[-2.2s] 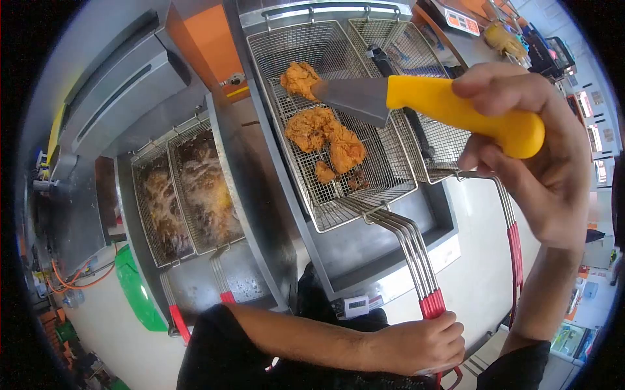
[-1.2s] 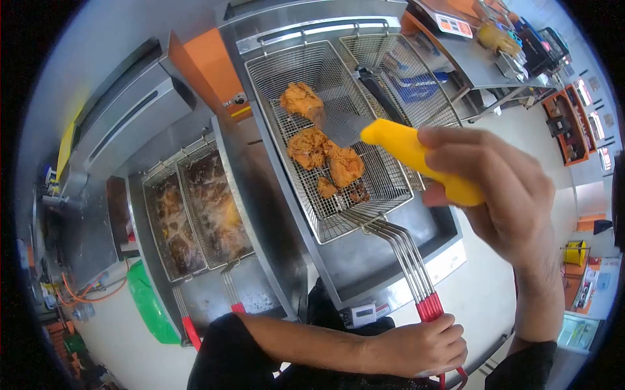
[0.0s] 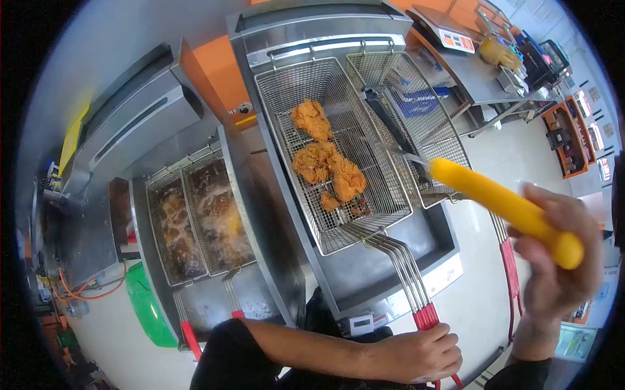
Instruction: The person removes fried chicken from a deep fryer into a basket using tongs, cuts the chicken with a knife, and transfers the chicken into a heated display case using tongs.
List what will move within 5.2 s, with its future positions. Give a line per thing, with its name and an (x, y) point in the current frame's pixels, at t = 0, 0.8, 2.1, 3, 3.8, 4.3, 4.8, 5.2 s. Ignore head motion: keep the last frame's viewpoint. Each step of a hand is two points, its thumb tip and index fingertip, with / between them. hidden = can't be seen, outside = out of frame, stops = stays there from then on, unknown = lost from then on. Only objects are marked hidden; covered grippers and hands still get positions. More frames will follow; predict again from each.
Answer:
yellow-handled knife: (464, 181) (458, 130) hidden (461, 179) stops
black tongs: (393, 129) (393, 129) (393, 129) (393, 129) (393, 129) (393, 129) (393, 129) (411, 133)
left hand: (441, 367)/(446, 355) (435, 372)/(437, 361) (354, 381)/(349, 369) (311, 371)/(315, 367) (296, 375)/(299, 373) (299, 373)/(300, 371) (316, 376)/(316, 374) (314, 378)/(313, 376)
right hand: (522, 249)/(542, 206) (500, 145)/(496, 129) (494, 190)/(489, 168) (538, 214)/(545, 181) (532, 225)/(542, 188) (464, 227)/(470, 153) (409, 145)/(403, 86) (413, 143)/(399, 83)

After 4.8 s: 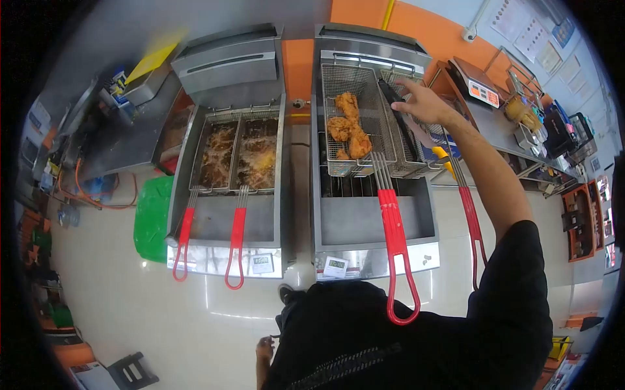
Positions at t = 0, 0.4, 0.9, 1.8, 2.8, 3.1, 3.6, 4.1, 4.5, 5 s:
black tongs: (398, 115) (405, 114) (434, 53) (371, 99) (372, 110) (373, 109) (375, 107) (373, 103) (367, 109) (367, 110)
right hand: (396, 107)/(399, 79) (399, 107)/(396, 75) (463, 45)/(455, 10) (398, 112)/(377, 73) (404, 112)/(375, 90) (411, 108)/(383, 85) (405, 119)/(381, 85) (410, 110)/(378, 79) (398, 112)/(373, 85) (398, 116)/(373, 91)

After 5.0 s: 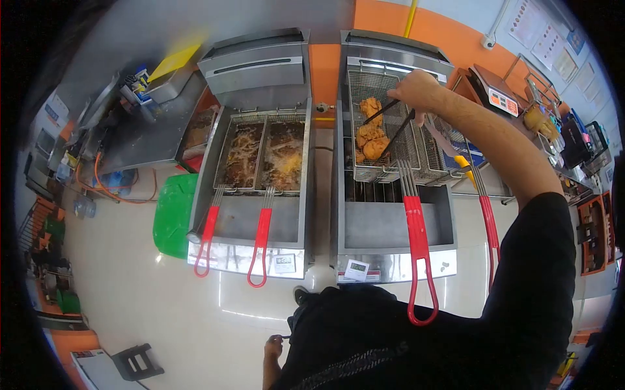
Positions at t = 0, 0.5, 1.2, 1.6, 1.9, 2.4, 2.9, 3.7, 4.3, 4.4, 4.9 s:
black tongs: (393, 118) (391, 121) (423, 123) (453, 132) (463, 132) (501, 161) (574, 239) (604, 211) (609, 211) (610, 213) (611, 208)
pair of fried chicken pieces: (371, 140) (372, 143) (386, 137) (407, 127) (412, 122) (449, 129) (571, 218) (611, 207) (608, 190) stops
left hand: (279, 335)/(279, 337) (279, 344)/(280, 343) (279, 334)/(279, 335) (287, 323)/(285, 324) (285, 319)/(285, 317) (274, 317)/(272, 314) (312, 322)/(313, 317) (408, 310)/(401, 310) (509, 227)/(502, 227) (515, 227)/(509, 228) (540, 226)/(536, 227)
right hand: (423, 125)/(400, 100) (426, 120)/(401, 101) (457, 135)/(436, 107) (482, 153)/(473, 119) (496, 161)/(491, 126) (531, 209)/(540, 165) (582, 265)/(596, 246) (603, 227)/(613, 217) (611, 226)/(615, 218) (610, 227)/(615, 221) (613, 219)/(615, 213)

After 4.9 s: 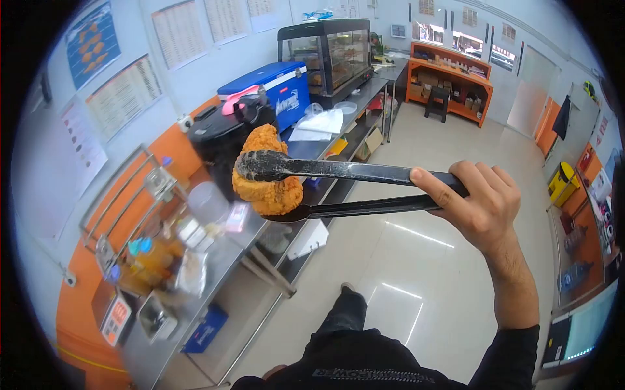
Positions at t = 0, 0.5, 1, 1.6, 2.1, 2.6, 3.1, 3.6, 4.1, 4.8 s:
black tongs: (356, 189) (399, 73) (401, 59) (384, 51) (374, 49) (364, 47) (361, 45) (358, 38) (350, 39) (351, 38)
pair of fried chicken pieces: (267, 174) (356, 83) (372, 70) (367, 60) (358, 60) (341, 62) (339, 62) (342, 57) stops
sliding glass display case door: (341, 60) (341, 60) (341, 60) (341, 48) (350, 45) (360, 36) stops
left hand: (289, 363)/(287, 365) (339, 216)/(337, 221) (350, 122)/(350, 124) (347, 63)/(340, 58) (359, 71)/(357, 70) (377, 87)/(375, 89) (377, 83)/(375, 82) (379, 74)/(376, 71) (382, 77)/(380, 74) (358, 59)/(355, 56)
right hand: (432, 194)/(414, 167) (428, 78)/(420, 66) (419, 60)/(413, 53) (398, 49)/(394, 43) (387, 45)/(384, 40) (377, 47)/(370, 40) (372, 44)/(365, 39) (362, 34)/(358, 34) (354, 34)/(351, 34) (355, 34)/(351, 34)

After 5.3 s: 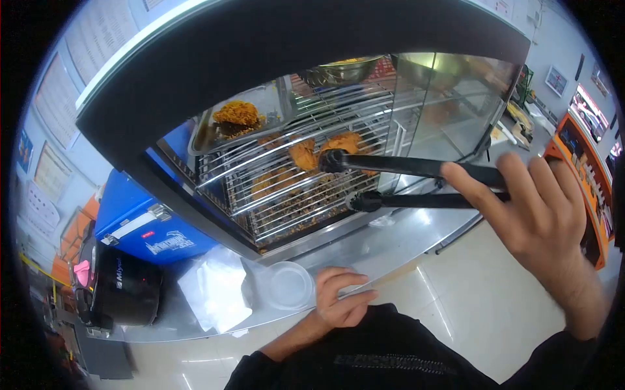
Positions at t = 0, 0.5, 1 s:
black tongs: (415, 183) (448, 288) (463, 310)
sliding glass display case door: (430, 122) (453, 129) (420, 153)
left hand: (365, 298)/(372, 292) (428, 195)/(431, 172) (377, 194)/(376, 174)
right hand: (490, 191)/(462, 161) (450, 321)/(467, 303) (464, 338)/(477, 322)

